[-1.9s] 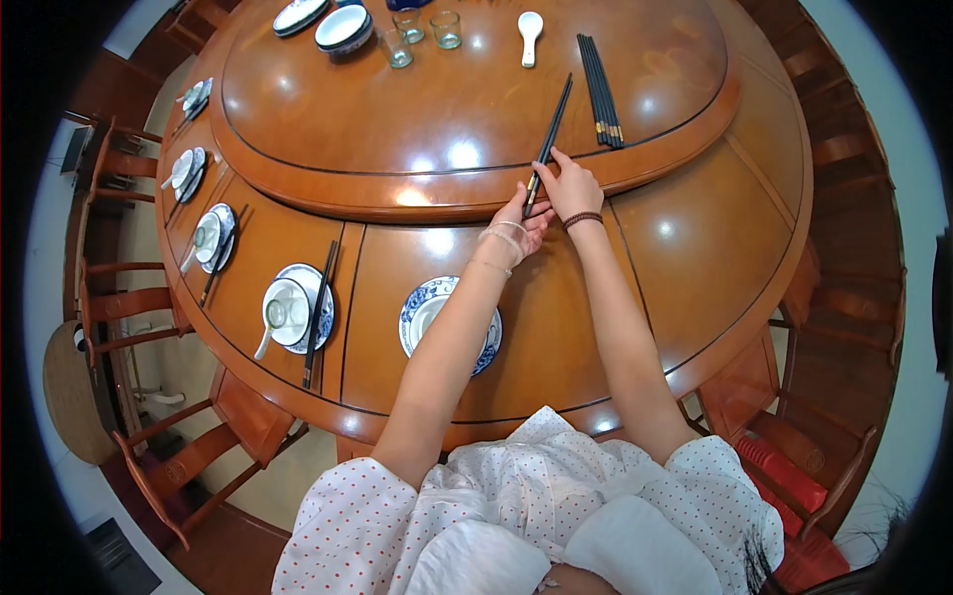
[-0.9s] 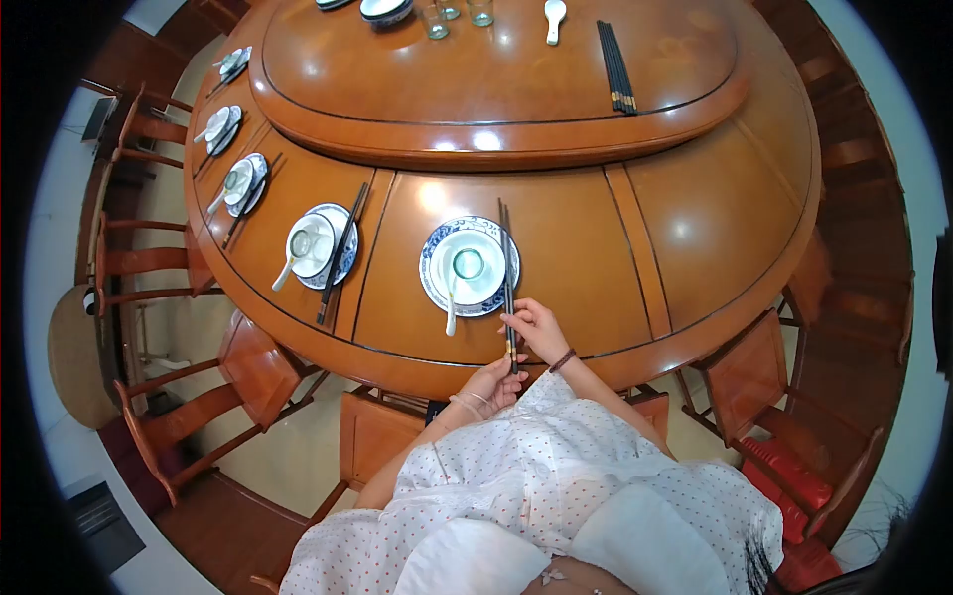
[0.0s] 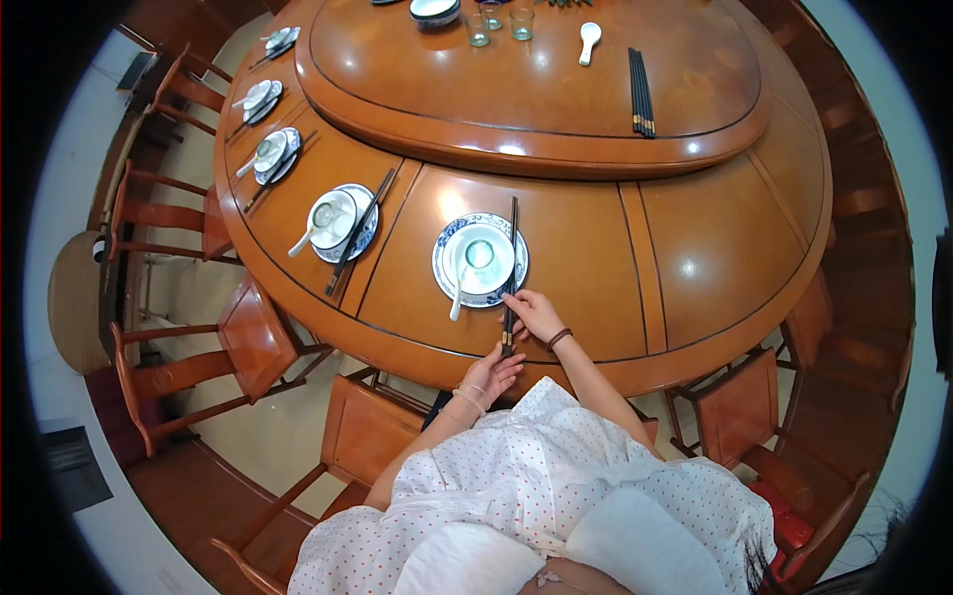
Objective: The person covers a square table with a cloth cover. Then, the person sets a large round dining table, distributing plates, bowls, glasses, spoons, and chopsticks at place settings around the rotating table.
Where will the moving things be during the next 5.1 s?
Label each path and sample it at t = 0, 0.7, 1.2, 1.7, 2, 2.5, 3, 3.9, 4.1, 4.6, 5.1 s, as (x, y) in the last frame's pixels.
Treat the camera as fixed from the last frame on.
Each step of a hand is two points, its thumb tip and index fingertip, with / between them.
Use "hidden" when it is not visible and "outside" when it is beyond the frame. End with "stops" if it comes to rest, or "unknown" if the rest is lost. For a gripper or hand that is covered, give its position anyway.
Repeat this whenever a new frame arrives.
pair of black chopsticks: (511, 275) (511, 239) stops
round wooden turntable: (530, 59) (511, 46) (534, 34) (569, 52) (561, 55) (536, 67) (558, 93) stops
blue-and-white patterned plate: outside outside outside outside outside outside outside (454, 49) (463, 53) (513, 69) (622, 247)
white bowl with blue pattern: (435, 6) (435, 6) (435, 6) (435, 6) (435, 6) (435, 6) (435, 6) (559, 56) (569, 58) (599, 49) (639, 191)
left hand: (497, 344)/(512, 346) (414, 342)/(415, 369) (421, 237)/(424, 267) (567, 315)/(570, 317) (552, 285)/(547, 280) (535, 174)/(526, 169) (561, 107)/(544, 109) (464, 56)/(455, 68) (473, 63)/(465, 68) (522, 89)/(508, 85) (608, 285)/(581, 291)
right hand: (507, 295)/(508, 307) (572, 150)/(561, 161) (585, 153)/(577, 166) (615, 156)/(606, 172) (642, 157)/(635, 173) (690, 152)/(685, 162) (630, 89)/(625, 89) (590, 61)/(587, 61) (598, 60)/(594, 59) (622, 58)/(618, 55) (662, 191)/(652, 182)

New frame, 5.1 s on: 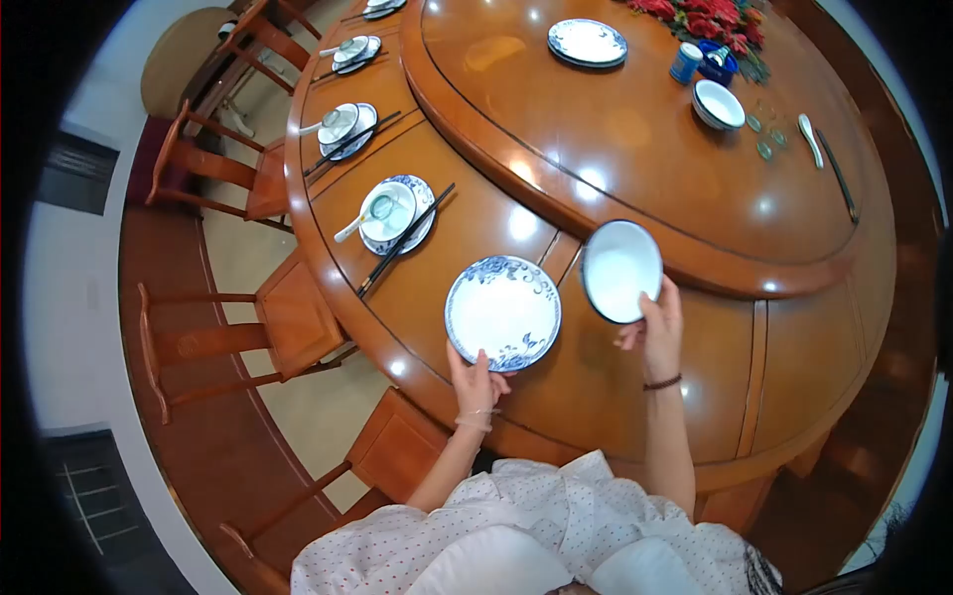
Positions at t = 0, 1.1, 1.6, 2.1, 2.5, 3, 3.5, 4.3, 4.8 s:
round wooden turntable: (640, 126) (640, 126) (676, 117) (689, 117) (689, 136) (684, 123) stops
blue-and-white patterned plate: (503, 312) (509, 306) (541, 295) stops
white bowl with blue pattern: (621, 271) (507, 307) (536, 301) stops
small clear glass: (770, 144) (770, 144) (770, 144) (770, 144) (770, 144) (731, 119) (761, 146) (587, 283) (535, 313)
white ceramic spoon: (810, 137) (810, 137) (810, 137) (810, 137) (810, 137) (810, 137) (799, 135) (787, 295) (637, 375)
left hand: (484, 347)/(458, 329) (491, 338)/(470, 323) (484, 330)/(463, 311) (747, 219)/(749, 196) (757, 173)/(743, 130) (750, 141)/(721, 98) (777, 159)/(760, 132) (606, 304)/(580, 255) (555, 332)/(546, 288)
right hand: (647, 292)/(651, 273) (528, 319)/(542, 296) (712, 249)/(726, 233) (711, 239)/(734, 224) (660, 237)/(683, 218) (807, 188)/(810, 199) (805, 155)/(807, 161) (777, 339)/(771, 327) (638, 436)/(626, 424)

